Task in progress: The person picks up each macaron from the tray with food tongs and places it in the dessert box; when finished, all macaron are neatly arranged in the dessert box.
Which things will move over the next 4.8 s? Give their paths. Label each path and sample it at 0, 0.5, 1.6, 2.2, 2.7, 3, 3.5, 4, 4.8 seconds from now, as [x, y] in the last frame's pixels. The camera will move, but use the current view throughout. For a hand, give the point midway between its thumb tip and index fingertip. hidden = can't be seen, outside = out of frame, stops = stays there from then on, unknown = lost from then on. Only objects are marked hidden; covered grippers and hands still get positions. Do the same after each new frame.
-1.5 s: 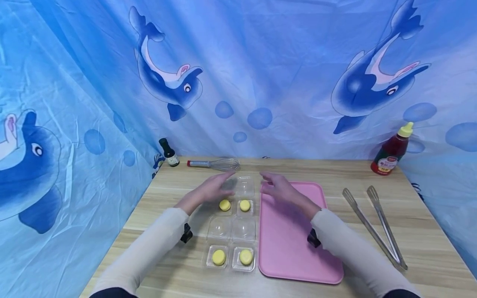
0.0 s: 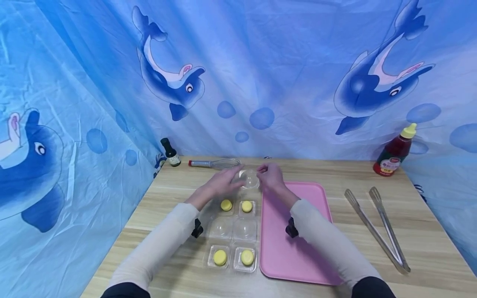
clear plastic hinged dessert box: [247, 195] [247, 196] [247, 204] stops
left hand: [241, 174] [238, 173] [238, 203] stops
right hand: [254, 174] [252, 178] [247, 202] [247, 206] [247, 208] [248, 210] [248, 206] [249, 211] [251, 198]

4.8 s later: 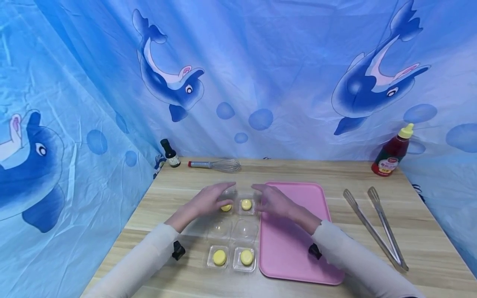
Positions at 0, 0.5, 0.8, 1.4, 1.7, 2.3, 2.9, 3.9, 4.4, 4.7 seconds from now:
left hand: [230, 193] [213, 179] [209, 181] [212, 184] [211, 178] [210, 176] [211, 181] [213, 194] [215, 202] [216, 204]
right hand: [250, 198] [236, 189] [232, 185] [229, 186] [229, 180] [229, 182] [227, 187] [223, 195] [224, 202] [224, 204]

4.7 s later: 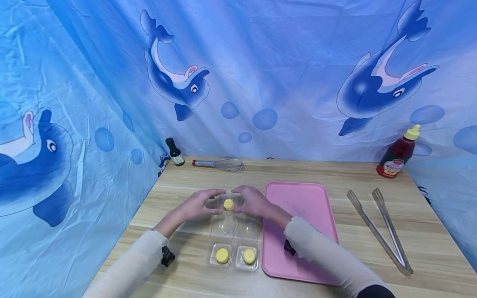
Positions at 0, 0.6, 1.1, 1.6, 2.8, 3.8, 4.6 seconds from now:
left hand: [220, 203] [220, 203] [220, 204] [220, 203] [226, 200] [234, 225] [235, 226]
right hand: [227, 203] [228, 203] [228, 205] [228, 204] [240, 198] [247, 229] [247, 228]

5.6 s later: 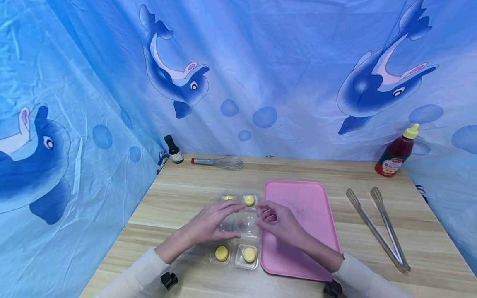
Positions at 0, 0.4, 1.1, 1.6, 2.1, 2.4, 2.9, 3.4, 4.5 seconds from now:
clear plastic hinged dessert box: [248, 241] [249, 241] [248, 243] [248, 242] [248, 245] [248, 250] stops
left hand: [239, 224] [241, 223] [240, 218] [239, 224] [240, 238] [239, 248] [237, 254] [237, 256] [233, 236]
right hand: [251, 218] [255, 222] [258, 226] [249, 229] [250, 240] [249, 250] [246, 257] [245, 258] [245, 248]

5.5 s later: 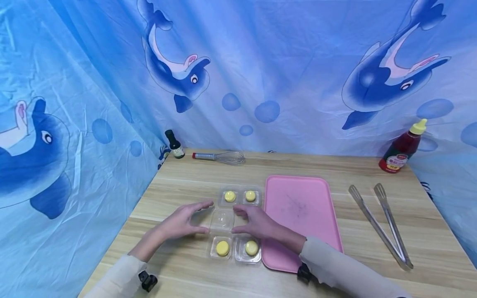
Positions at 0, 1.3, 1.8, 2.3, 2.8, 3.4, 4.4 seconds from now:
clear plastic hinged dessert box: [222, 235] [223, 234] [224, 234] [224, 236] [223, 238] [223, 237] [223, 246]
left hand: [206, 218] [210, 216] [216, 212] [216, 208] [216, 216] [215, 225] [213, 248]
right hand: [227, 221] [227, 213] [233, 209] [232, 215] [232, 220] [223, 225] [221, 249]

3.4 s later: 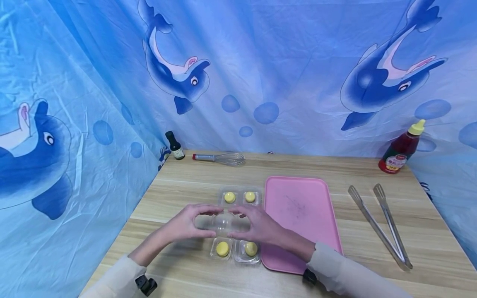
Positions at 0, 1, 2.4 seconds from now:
clear plastic hinged dessert box: [222, 237] [222, 246] [222, 246]
left hand: [215, 225] [212, 248] [212, 248]
right hand: [223, 225] [221, 249] [231, 250]

